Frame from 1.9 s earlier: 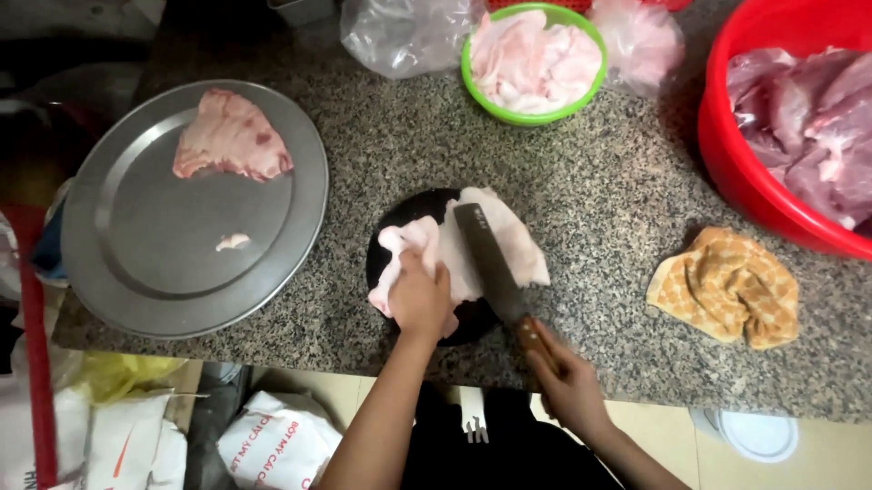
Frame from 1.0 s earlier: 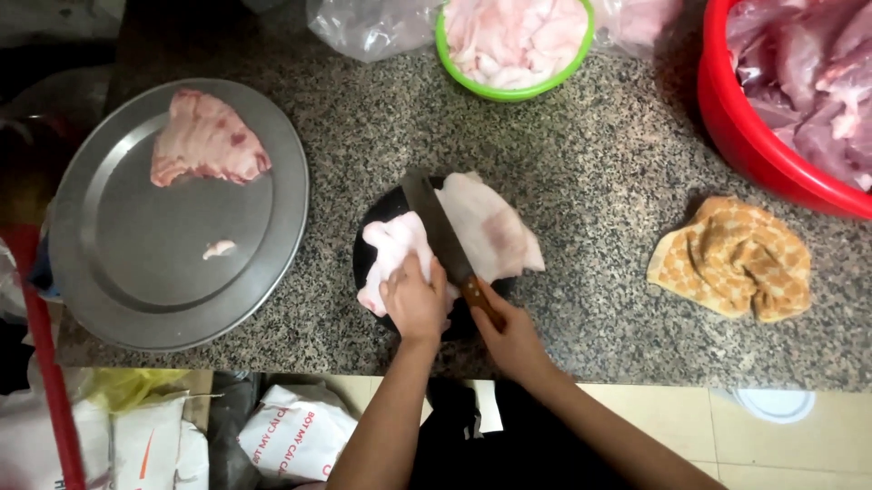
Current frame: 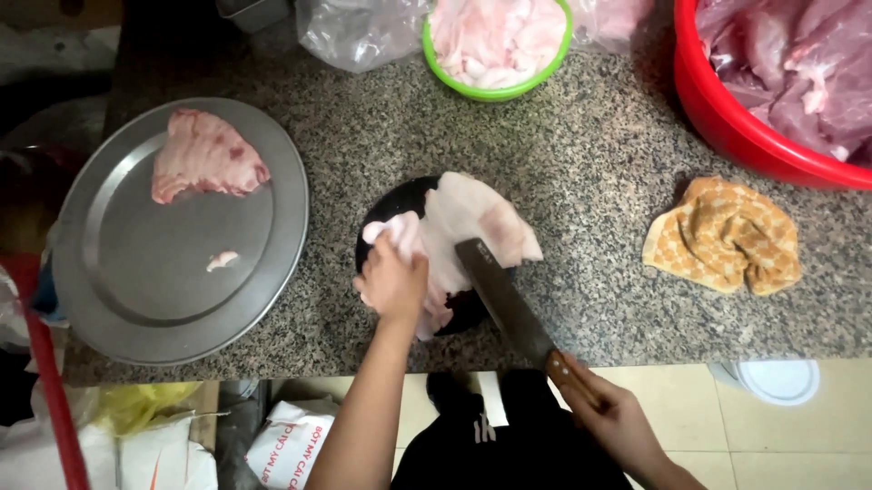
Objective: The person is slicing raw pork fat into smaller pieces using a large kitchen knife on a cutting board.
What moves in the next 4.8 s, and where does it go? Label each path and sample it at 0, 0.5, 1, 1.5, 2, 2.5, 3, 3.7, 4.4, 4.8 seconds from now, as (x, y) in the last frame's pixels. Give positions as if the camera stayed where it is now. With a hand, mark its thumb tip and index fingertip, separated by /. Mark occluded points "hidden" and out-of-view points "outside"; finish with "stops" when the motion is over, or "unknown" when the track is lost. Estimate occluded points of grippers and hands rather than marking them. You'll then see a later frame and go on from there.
large kitchen knife with wooden handle: (515, 316) (463, 279) (432, 242) (456, 286) (491, 336) (506, 310) (454, 292) (435, 277) (528, 348) (493, 301)
pale pink piece of pork fat: (406, 252) (404, 260) (403, 255) (404, 262) (406, 269) (409, 280) (405, 275) (407, 280) (397, 296) (388, 297)
left hand: (418, 256)/(390, 239) (402, 239)/(394, 252) (406, 242)/(398, 252) (402, 246)/(399, 255) (393, 255)/(392, 260) (385, 272)/(393, 245) (394, 263)/(388, 246) (389, 264)/(380, 246) (368, 279)/(363, 261) (359, 267)/(356, 258)
right hand: (563, 391)/(560, 355) (504, 345)/(501, 308) (464, 297)/(466, 268) (498, 347)/(495, 312) (546, 395)/(537, 359) (561, 385)/(557, 343) (500, 356)/(497, 315) (480, 334)/(475, 306) (602, 420)/(587, 384) (555, 379)/(548, 336)

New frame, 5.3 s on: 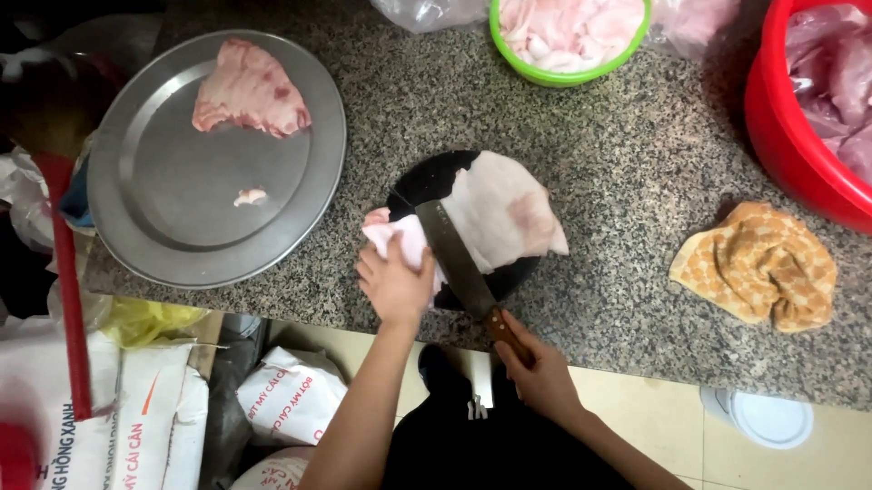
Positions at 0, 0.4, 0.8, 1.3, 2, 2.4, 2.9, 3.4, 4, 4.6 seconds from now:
large kitchen knife with wooden handle: (465, 276) (455, 266) (447, 258) (490, 340) (514, 280) (575, 247) (619, 286) (555, 268) (498, 197) (512, 286)
pale pink piece of pork fat: (405, 245) (403, 242) (405, 245) (403, 252) (407, 277) (440, 246) (456, 242) (428, 233) stops
flat sheet of pork skin: (501, 211) (503, 212) (501, 212) (495, 218) (496, 214) (528, 196) (538, 199) (540, 196) (543, 196) (534, 200)
left hand: (428, 250)/(397, 235) (419, 254)/(407, 252) (421, 254)/(406, 251) (404, 254)/(390, 254) (400, 270)/(390, 275) (428, 238)/(403, 241) (450, 230)/(431, 205) (470, 238)/(455, 205) stops
right hand: (501, 349)/(504, 310) (486, 335)/(487, 300) (481, 326)/(481, 292) (549, 412)/(540, 373) (541, 334)/(544, 301) (596, 297)/(604, 275) (666, 353)/(669, 329) (593, 354)/(595, 315) (523, 256)/(528, 234) (552, 355)/(549, 324)

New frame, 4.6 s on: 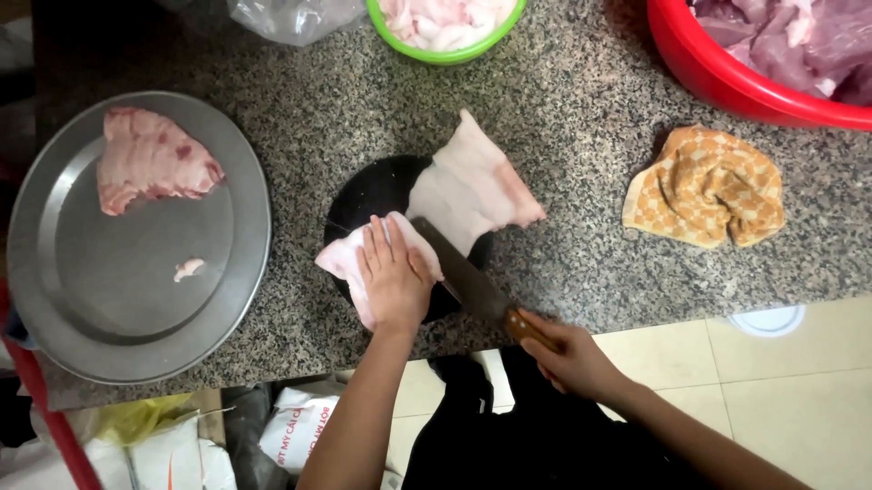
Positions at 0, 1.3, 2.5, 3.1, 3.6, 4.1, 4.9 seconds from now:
large kitchen knife with wooden handle: (473, 286) (449, 277) (491, 330) (416, 282) (453, 349) (487, 329) (633, 248)
pale pink piece of pork fat: (371, 263) (368, 259) (365, 276) (367, 272) (358, 288) (328, 311) outside
flat sheet of pork skin: (473, 188) (473, 191) (463, 202) (456, 206) stops
left hand: (412, 252)/(389, 220) (409, 261)/(395, 273) (366, 287)/(363, 308) (377, 285)/(375, 300) (343, 299)/(337, 320) (287, 306)/(270, 323) outside
right hand: (528, 344)/(519, 312) (494, 348)/(495, 311) (556, 410)/(548, 366) (455, 355)/(458, 316) (493, 433)/(495, 398) (506, 439)/(523, 399) (635, 341)/(664, 313)

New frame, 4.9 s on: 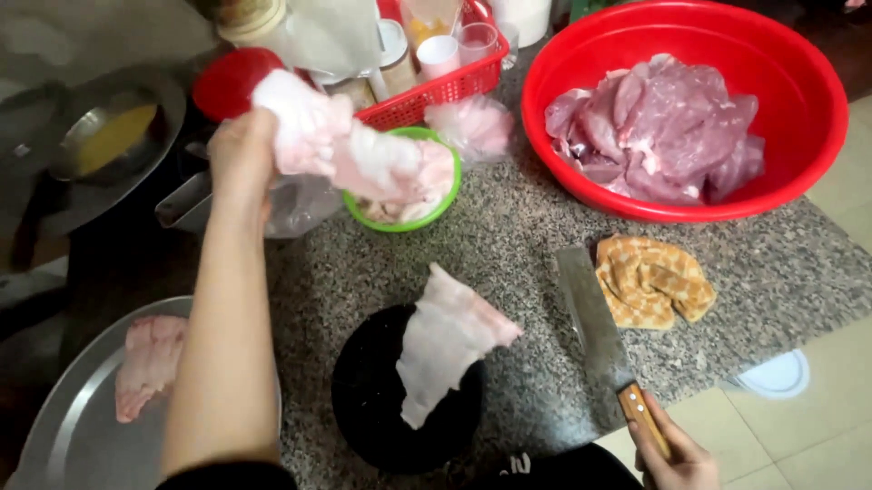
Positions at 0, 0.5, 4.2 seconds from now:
large kitchen knife with wooden handle: (601, 340) (593, 315) (412, 390)
pale pink piece of pork fat: (341, 139) (399, 175) (399, 175)
small pork scrap: (203, 456) (203, 456) (184, 425)
left hand: (274, 131)/(278, 141) (454, 291)/(435, 288) (194, 425)/(202, 414)
right hand: (632, 425)/(647, 393) (626, 390)/(635, 356) (433, 400)/(443, 388)

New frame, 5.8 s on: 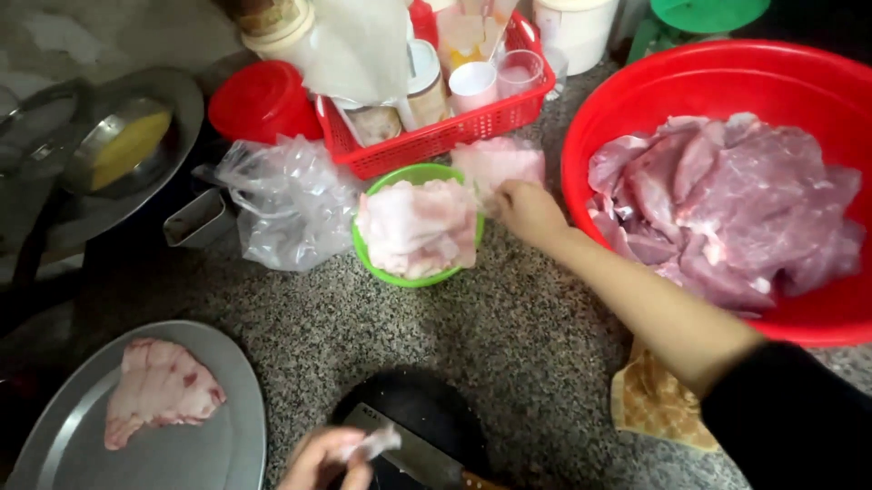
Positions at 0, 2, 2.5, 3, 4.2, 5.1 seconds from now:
large kitchen knife with wooden handle: (425, 461) (425, 461) (425, 461) (441, 442) outside outside
triangular pork slab with red spots: (159, 389) (159, 389) (136, 388) (109, 386) (402, 437) (402, 437)
small plastic bag of pink trimmings: (499, 169) (516, 205) stops
left hand: (384, 451)/(375, 426) (140, 429)/(154, 418) (78, 397)/(102, 373) (44, 393)/(90, 372) (232, 401)/(226, 384) (182, 431)/(205, 414)
right hand: (499, 201)/(499, 202) outside/(546, 471) outside/(544, 460) outside outside outside

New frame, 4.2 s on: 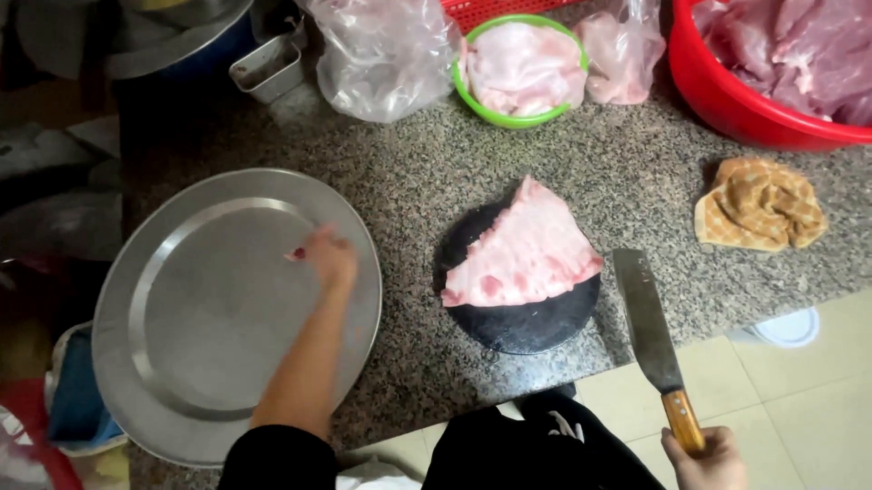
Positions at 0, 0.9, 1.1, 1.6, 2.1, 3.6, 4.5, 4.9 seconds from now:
large kitchen knife with wooden handle: (654, 344) (600, 335) (621, 315) (700, 179) outside outside (670, 298) (682, 316)
small pork scrap: (296, 255) (334, 234) (365, 219) (469, 186) (624, 179) hidden hidden hidden
small plastic bag of pink trimmings: (620, 54) (620, 54) (620, 54) (620, 54) (625, 23) (623, 58) stops
left hand: (338, 240)/(329, 225) (333, 235)/(338, 232) (358, 229)/(366, 216) (465, 190)/(466, 185) (612, 186)/(612, 180) (500, 207)/(480, 197) (504, 282)/(504, 299) (493, 287)/(491, 301)
right hand: (664, 433)/(691, 445) (619, 425)/(642, 433) (628, 406)/(646, 413) (673, 270)/(689, 279) (639, 3)/(651, 5) (724, 92)/(734, 77) (661, 391)/(665, 393) (658, 412)/(663, 415)

